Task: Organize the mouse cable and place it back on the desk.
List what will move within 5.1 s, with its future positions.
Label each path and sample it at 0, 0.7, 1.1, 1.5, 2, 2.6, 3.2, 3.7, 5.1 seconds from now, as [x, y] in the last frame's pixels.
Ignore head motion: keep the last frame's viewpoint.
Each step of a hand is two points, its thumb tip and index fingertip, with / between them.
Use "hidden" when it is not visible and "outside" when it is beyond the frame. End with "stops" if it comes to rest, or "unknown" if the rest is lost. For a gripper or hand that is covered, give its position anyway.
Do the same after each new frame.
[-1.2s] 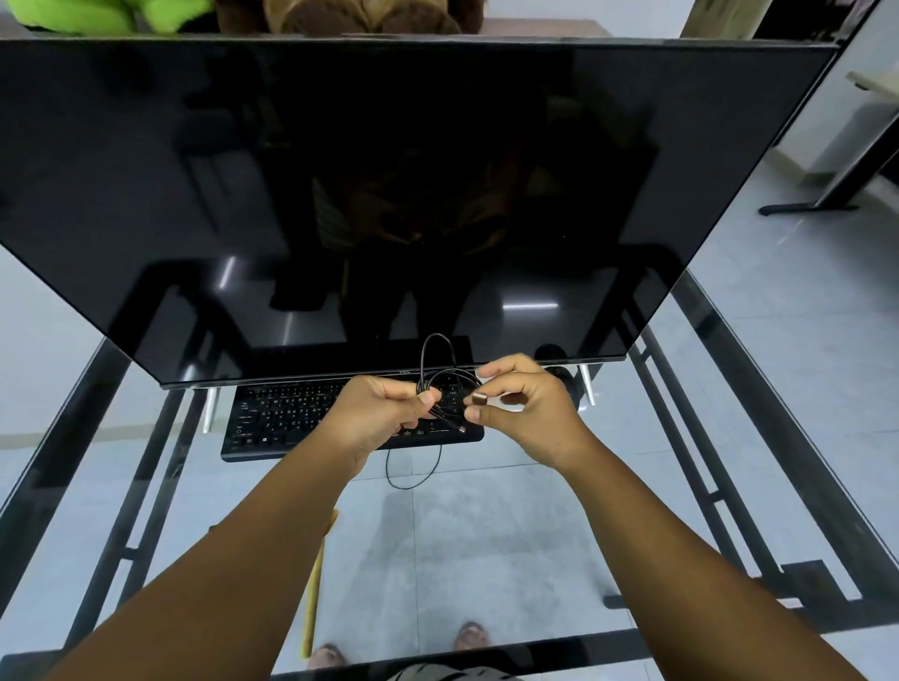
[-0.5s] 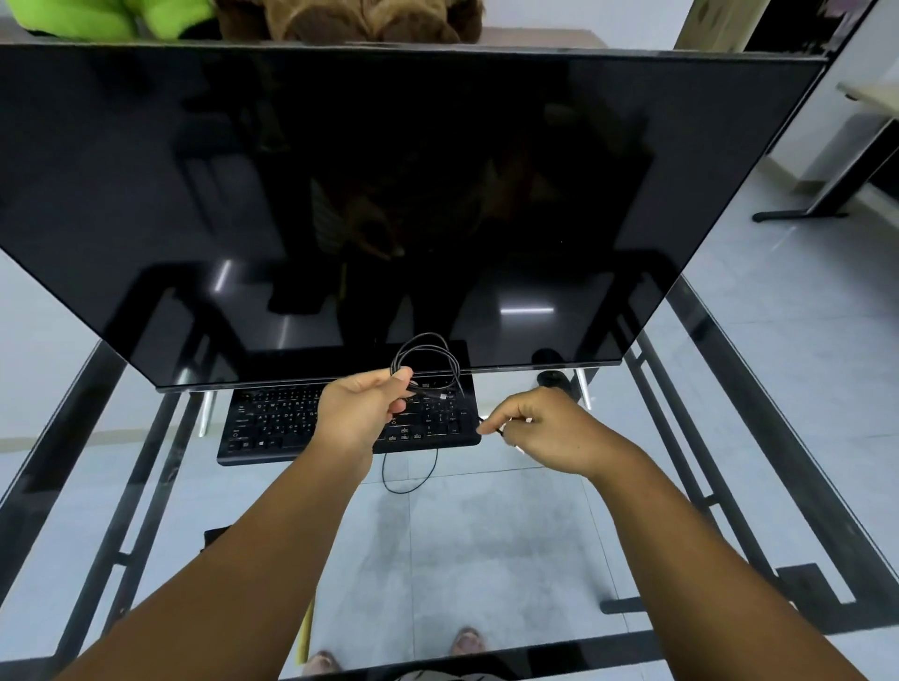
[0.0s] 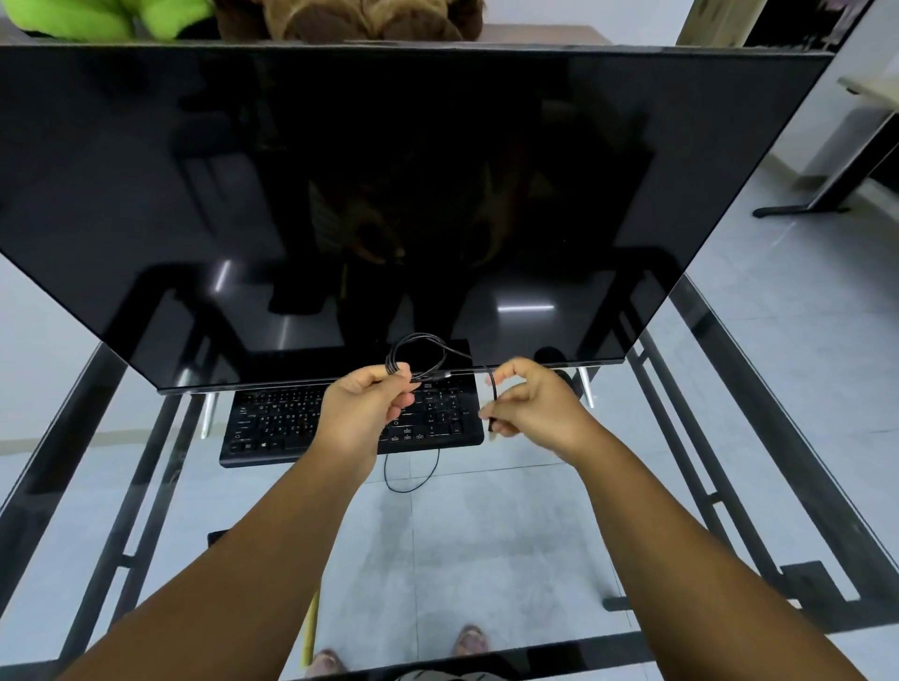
thin black USB cable: [426, 362] [440, 363] [462, 359] [468, 361] [472, 369] [485, 371] [519, 400] [513, 411] [526, 401]
folded black cloth: [216, 538] [216, 538] [216, 538] [216, 538] [216, 538] [216, 538] [216, 538] [216, 538] [257, 592]
left hand: [408, 370]/[410, 375] [444, 396]/[446, 388] [452, 385]/[452, 390] [448, 373]/[443, 380] [456, 384]/[459, 387] [474, 382]/[474, 378] [508, 392]/[502, 399] [506, 398]/[498, 410] [246, 513]/[199, 504]
right hand: [488, 411]/[491, 391] [461, 350]/[466, 360] [475, 359]/[477, 359] [479, 372]/[484, 368] [482, 383]/[490, 376] [493, 384]/[501, 379] [542, 400]/[545, 405] [559, 451]/[573, 416] [347, 528]/[369, 539]

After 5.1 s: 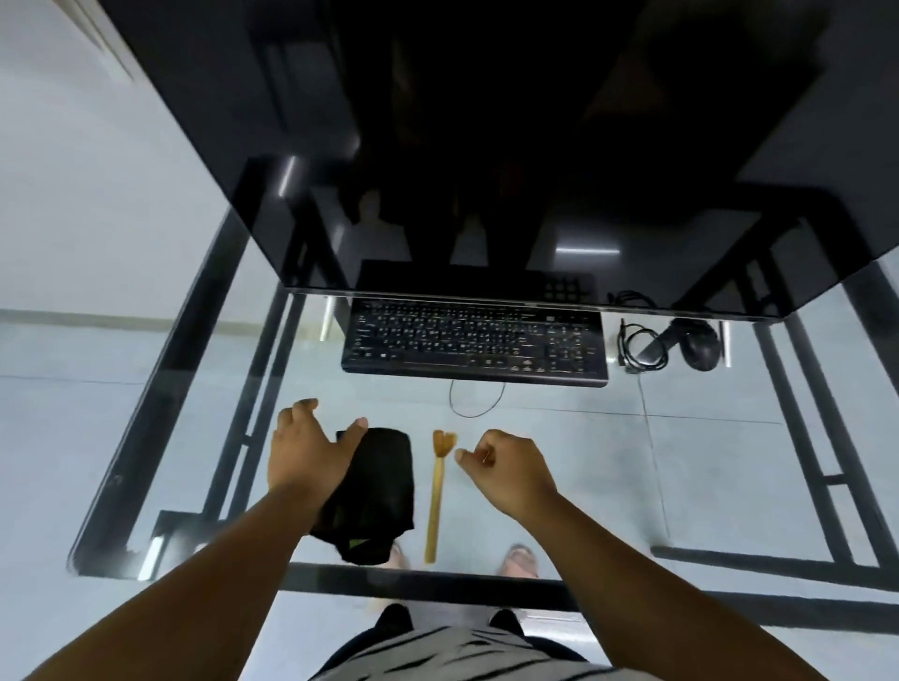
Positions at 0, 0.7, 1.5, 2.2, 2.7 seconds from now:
folded black cloth: [369, 494] [359, 488] [169, 127] outside outside
small wooden-handled brush: [437, 496] [428, 482] [373, 144] outside outside
left hand: [362, 421]/[315, 405] [352, 461]/[338, 455] [127, 69]/[103, 53] outside outside
right hand: [458, 451]/[477, 464] [418, 463]/[438, 476] [355, 118]/[391, 142] outside outside

